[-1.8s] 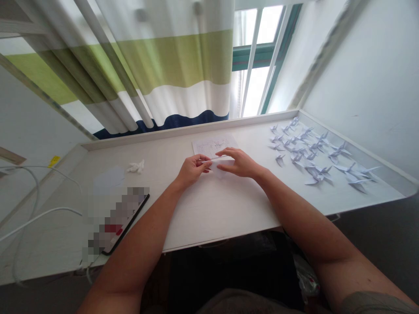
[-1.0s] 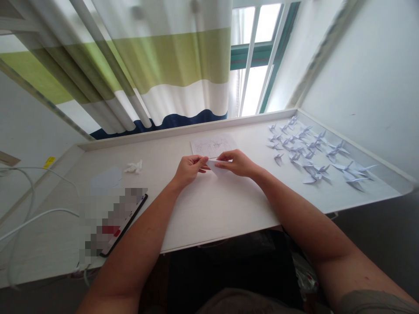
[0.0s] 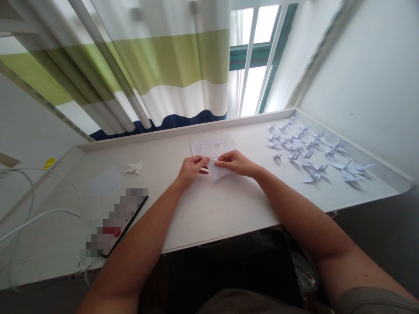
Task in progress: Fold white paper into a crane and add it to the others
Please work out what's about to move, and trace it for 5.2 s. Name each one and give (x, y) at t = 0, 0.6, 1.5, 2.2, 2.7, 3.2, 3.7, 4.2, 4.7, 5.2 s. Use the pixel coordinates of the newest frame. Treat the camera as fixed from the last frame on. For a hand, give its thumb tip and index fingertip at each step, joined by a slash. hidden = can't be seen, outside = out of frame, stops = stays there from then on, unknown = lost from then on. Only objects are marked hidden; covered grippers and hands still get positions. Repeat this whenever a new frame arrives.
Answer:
folded white paper: (217, 169) (215, 170) (209, 167) (203, 160) (201, 155) (209, 155) (210, 151) (213, 155) (212, 159) (213, 155)
left hand: (213, 157)/(211, 163) (214, 156)/(213, 163) (208, 151)/(207, 159) (204, 148)/(202, 153) (197, 145)/(197, 149) (205, 150)/(204, 151) (210, 153)/(207, 149) (207, 152)/(204, 149) (207, 154)/(203, 152) (210, 155)/(202, 150)
right hand: (214, 163)/(217, 170) (212, 163)/(218, 172) (209, 163)/(218, 172) (208, 163)/(214, 172) (213, 160)/(214, 154) (220, 151)/(214, 149) (220, 152)/(215, 148) stops

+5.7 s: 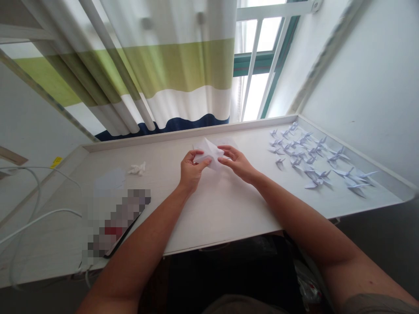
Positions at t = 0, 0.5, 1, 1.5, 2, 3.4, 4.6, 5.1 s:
folded white paper: (211, 154) (214, 157) (215, 161) (215, 162) (215, 160) (214, 158) (216, 161) (215, 162)
left hand: (213, 159)/(203, 154) (214, 161)/(208, 149) (215, 162)/(211, 153) (215, 162)/(212, 159) stops

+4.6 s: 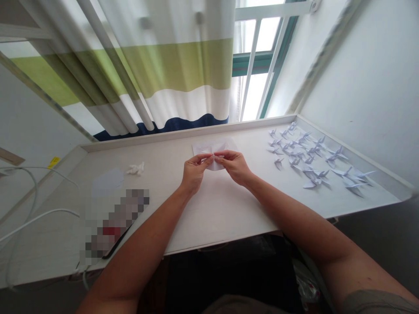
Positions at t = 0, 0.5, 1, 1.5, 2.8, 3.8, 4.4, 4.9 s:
right hand: (215, 158)/(215, 155) (213, 157)/(213, 157) (214, 159)/(213, 159) (213, 159)/(213, 161) (212, 163)/(213, 162) (216, 156)/(219, 157) (221, 151)/(221, 147) (215, 162)/(212, 151)

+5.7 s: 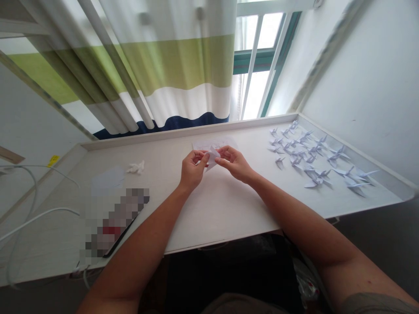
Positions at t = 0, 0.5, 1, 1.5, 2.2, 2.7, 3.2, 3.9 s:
left hand: (211, 154)/(205, 159) (219, 164)/(209, 152) (217, 160)/(213, 157) (213, 155)/(204, 159) (216, 157)/(204, 159) (212, 155)/(207, 154) stops
right hand: (215, 159)/(217, 156) (226, 144)/(231, 151) (222, 147)/(229, 155) (216, 154)/(224, 157) (216, 157)/(221, 155) (213, 157)/(217, 155) (215, 159)/(216, 158) (217, 155)/(217, 154)

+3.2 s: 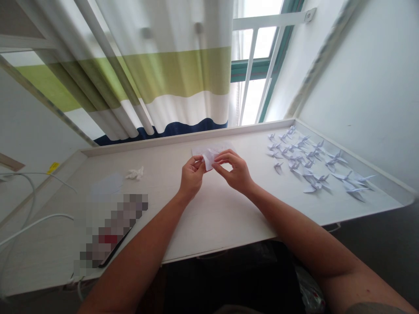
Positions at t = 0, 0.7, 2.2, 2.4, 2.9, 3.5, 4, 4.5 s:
folded white paper: (209, 159) (212, 157) (212, 165) (212, 166) (212, 166) (213, 166) (217, 161) (215, 165)
left hand: (211, 160)/(207, 160) (210, 163)/(210, 162) (214, 163)/(209, 161) (213, 163)/(209, 162) (215, 163)/(207, 157) (213, 161)/(207, 157) (214, 165)/(208, 157) (223, 171)/(221, 173)
right hand: (213, 165)/(214, 164) (215, 161)/(216, 160) (213, 164)/(212, 163) (212, 163)/(214, 161) (213, 163)/(213, 162) (212, 165)/(215, 159) (220, 155)/(220, 159) (214, 162)/(217, 168)

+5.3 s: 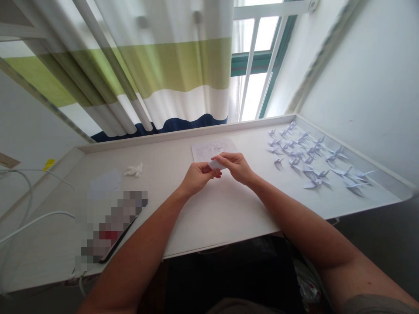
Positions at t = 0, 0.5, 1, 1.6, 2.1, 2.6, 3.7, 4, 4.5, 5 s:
folded white paper: (216, 164) (214, 158) (211, 158) (211, 157) (215, 164) (218, 168) (215, 166) (212, 177) stops
left hand: (224, 170)/(221, 170) (221, 165)/(219, 166) (214, 167)/(215, 167) (218, 161)/(219, 163) (220, 163)/(219, 173) (224, 168)/(220, 177) (219, 167)/(215, 176) (214, 182)/(202, 187) (212, 182)/(212, 187) (211, 183)/(211, 183)
right hand: (216, 157)/(213, 163) (218, 153)/(220, 166) (221, 161)/(216, 161) (216, 156)/(217, 165) (215, 159)/(224, 169) (214, 159)/(221, 169) (216, 157)/(215, 159) (216, 183)/(213, 182) (217, 180)/(215, 182) (214, 176)/(216, 179)

